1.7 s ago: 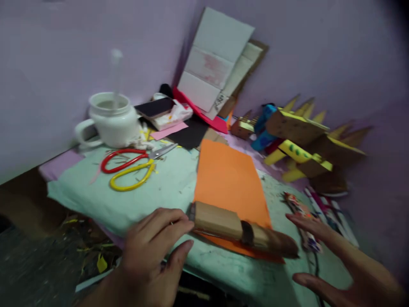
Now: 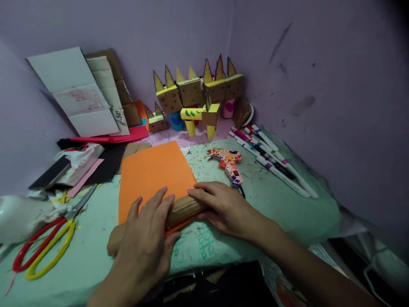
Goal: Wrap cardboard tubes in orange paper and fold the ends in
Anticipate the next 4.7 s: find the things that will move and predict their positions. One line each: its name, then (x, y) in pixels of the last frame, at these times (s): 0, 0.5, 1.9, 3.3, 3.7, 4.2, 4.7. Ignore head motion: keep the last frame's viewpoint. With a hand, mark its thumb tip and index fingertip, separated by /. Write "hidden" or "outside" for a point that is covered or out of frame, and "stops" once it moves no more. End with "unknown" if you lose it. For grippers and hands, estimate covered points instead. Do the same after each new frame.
smooth brown cardboard tube: (123, 236) (150, 227) (140, 230) (117, 238) stops
left hand: (170, 226)/(174, 198) (154, 239)/(159, 206) (129, 233)/(136, 211) (168, 214)/(179, 206) stops
right hand: (201, 213)/(189, 195) (200, 210)/(188, 198) (196, 203)/(189, 185) (197, 209)/(185, 193) (209, 216)/(183, 205) (217, 216)/(208, 214) (207, 209)/(206, 216)

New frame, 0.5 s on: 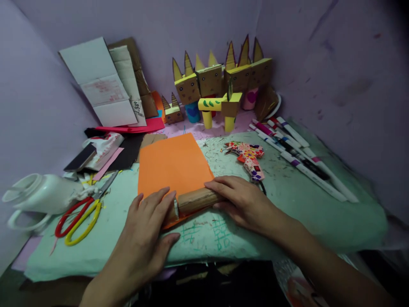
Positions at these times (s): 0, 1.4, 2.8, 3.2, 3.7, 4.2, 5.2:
smooth brown cardboard tube: (167, 213) (157, 214) (138, 219) (138, 220) (139, 220) (137, 220) (146, 218)
ridged brown cardboard tube: (198, 200) (201, 201) (205, 199) (199, 201) (204, 199) (203, 197) (207, 198)
left hand: (170, 225)/(176, 194) (149, 216)/(155, 197) (185, 202)/(195, 196) (186, 204)/(198, 198) (187, 203)/(197, 199) (186, 202)/(195, 198) (136, 234)/(131, 199)
right hand: (216, 202)/(205, 189) (214, 194)/(207, 175) (214, 201)/(202, 184) (225, 209)/(198, 195) (235, 209)/(225, 207) (224, 202)/(222, 208) (222, 205)/(229, 210)

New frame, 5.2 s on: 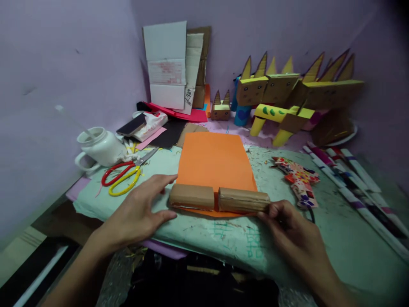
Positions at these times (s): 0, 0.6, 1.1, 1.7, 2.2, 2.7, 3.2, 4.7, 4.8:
smooth brown cardboard tube: (192, 197) (196, 199) (194, 195) (195, 199) (194, 200) (195, 200) (194, 199) (204, 198) (201, 197)
orange paper sheet: (215, 167) (213, 167) (213, 166) (212, 167) (213, 168) (212, 169) (212, 169) (224, 163) (225, 163)
left hand: (177, 207)/(180, 175) (178, 201)/(178, 176) (177, 203)/(179, 175) (177, 203)/(181, 180) (176, 203)/(178, 179) (176, 210)/(177, 178) (168, 205)/(167, 173) (234, 213)/(251, 195) (231, 212)/(247, 194)
right hand: (264, 214)/(271, 222) (264, 212)/(276, 221) (264, 212)/(277, 219) (262, 209)/(276, 217) (266, 215)/(276, 219) (311, 192)/(326, 196) (287, 177)/(310, 185) (261, 215)/(265, 213) (262, 215)/(264, 214)

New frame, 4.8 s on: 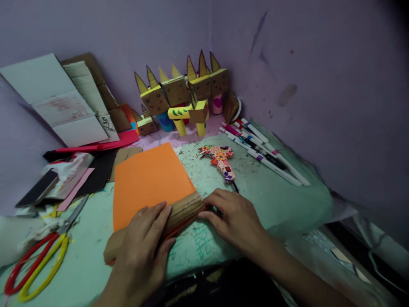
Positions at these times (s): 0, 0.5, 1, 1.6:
smooth brown cardboard tube: (120, 244) (112, 246) (146, 235) (113, 247)
left hand: (168, 231)/(171, 207) (161, 237)/(166, 207) (149, 243)/(157, 214) (167, 233)/(173, 209)
right hand: (200, 213)/(203, 210) (199, 215)/(198, 221) (199, 219)/(203, 229) (201, 219)/(203, 225)

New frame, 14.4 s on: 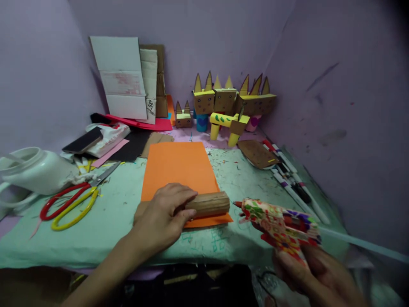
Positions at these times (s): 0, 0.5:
colorful patterned glue gun: (280, 226) (254, 239)
right hand: (280, 251)/(284, 269) (252, 264)/(243, 240)

